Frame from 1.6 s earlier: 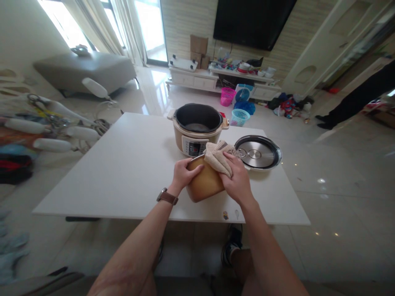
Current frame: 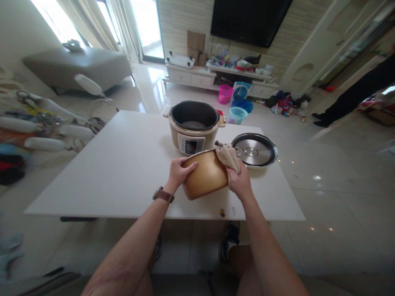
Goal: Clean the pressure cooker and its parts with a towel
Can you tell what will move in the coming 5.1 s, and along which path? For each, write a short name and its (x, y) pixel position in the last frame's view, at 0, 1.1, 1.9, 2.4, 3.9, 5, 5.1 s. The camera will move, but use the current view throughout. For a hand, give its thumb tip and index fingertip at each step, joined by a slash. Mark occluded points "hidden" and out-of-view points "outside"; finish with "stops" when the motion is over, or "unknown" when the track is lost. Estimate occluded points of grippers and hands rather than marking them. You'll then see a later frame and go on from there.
beige patterned towel: (229, 159) (214, 157) (235, 162) (233, 161) (234, 163) (222, 157) (228, 159)
left hand: (197, 163)/(190, 170) (199, 163)/(192, 169) (191, 167)/(185, 172) (198, 164)/(187, 172) (194, 163)/(184, 171) (194, 165)/(181, 173) (193, 166)/(179, 173)
right hand: (227, 166)/(226, 156) (214, 175)/(210, 158) (231, 164)/(230, 162) (230, 165)/(228, 160) (231, 165)/(230, 162) (221, 166)/(221, 154) (225, 164)/(224, 157)

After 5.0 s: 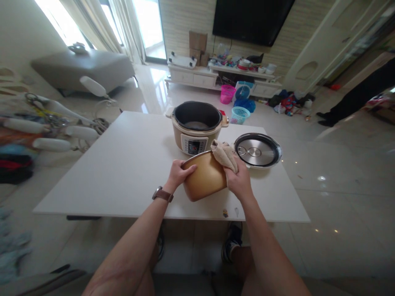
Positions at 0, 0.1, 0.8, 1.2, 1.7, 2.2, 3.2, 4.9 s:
beige patterned towel: (225, 157) (231, 159) (234, 162) (214, 158) (232, 160) (237, 163) hidden (229, 159)
right hand: (224, 166)/(224, 154) (228, 164)/(227, 158) (232, 165)/(230, 161) (212, 176)/(207, 157) (228, 166)/(227, 161) (233, 165)/(232, 162) unknown

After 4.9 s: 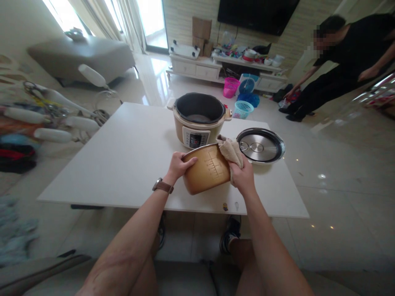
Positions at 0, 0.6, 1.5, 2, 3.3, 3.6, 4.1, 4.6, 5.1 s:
left hand: (198, 158)/(182, 165) (196, 156)/(182, 163) (188, 156)/(176, 166) (197, 156)/(184, 163) (195, 156)/(183, 163) (199, 157)/(184, 164) (199, 158)/(186, 165) (191, 160)/(179, 168) (199, 157)/(184, 164)
right hand: (229, 161)/(228, 152) (232, 161)/(231, 159) (232, 161)/(231, 159) (234, 160)/(232, 158) (235, 161)/(233, 159) (231, 160)/(229, 154) (228, 162)/(227, 152) (234, 160)/(232, 158) (232, 160)/(231, 155)

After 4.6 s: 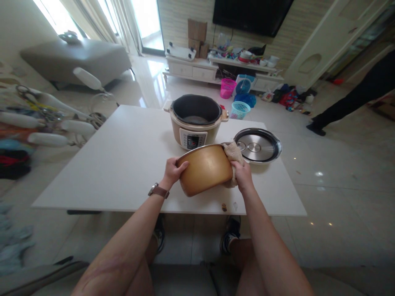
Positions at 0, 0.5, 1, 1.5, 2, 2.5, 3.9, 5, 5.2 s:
beige patterned towel: (234, 158) (232, 155) (218, 153) (234, 158) (231, 153) (228, 155) (233, 158) (219, 153) (225, 152)
left hand: (189, 162)/(177, 169) (197, 159)/(181, 166) (197, 159)/(182, 166) (189, 162)/(177, 169) (198, 159)/(182, 166) (196, 160)/(183, 168) (188, 160)/(175, 168) (199, 158)/(186, 167) (198, 158)/(184, 167)
right hand: (231, 161)/(230, 158) (230, 160)/(228, 155) (219, 168)/(214, 153) (232, 161)/(230, 159) (230, 160)/(228, 155) (227, 161)/(225, 152) (230, 161)/(227, 157) (220, 168)/(215, 152) (225, 163)/(224, 152)

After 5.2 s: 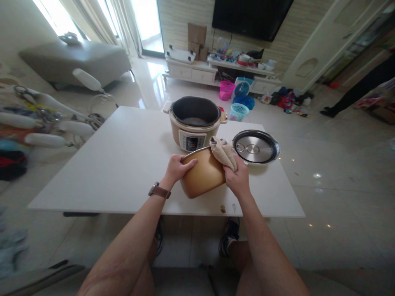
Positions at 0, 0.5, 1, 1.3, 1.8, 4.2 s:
beige patterned towel: (224, 154) (232, 160) (221, 154) (217, 153) (232, 162) (212, 162)
left hand: (197, 160)/(183, 169) (190, 161)/(177, 168) (197, 160)/(180, 168) (196, 161)/(181, 169) (189, 162)/(177, 170) unknown
right hand: (224, 165)/(223, 153) (230, 163)/(228, 160) (221, 167)/(218, 153) (218, 168)/(214, 154) (231, 163)/(229, 160) (204, 184)/(199, 167)

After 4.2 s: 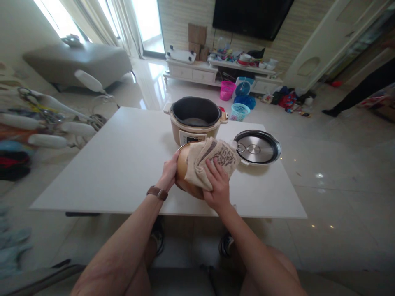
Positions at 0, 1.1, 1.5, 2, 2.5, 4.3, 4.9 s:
beige patterned towel: (212, 162) (207, 169) (231, 169) (228, 156) (216, 159) hidden (243, 161)
right hand: (204, 185)/(199, 167) (199, 197)/(193, 179) (223, 185)/(231, 170) (222, 169)/(227, 153) (209, 181)/(206, 163) unknown

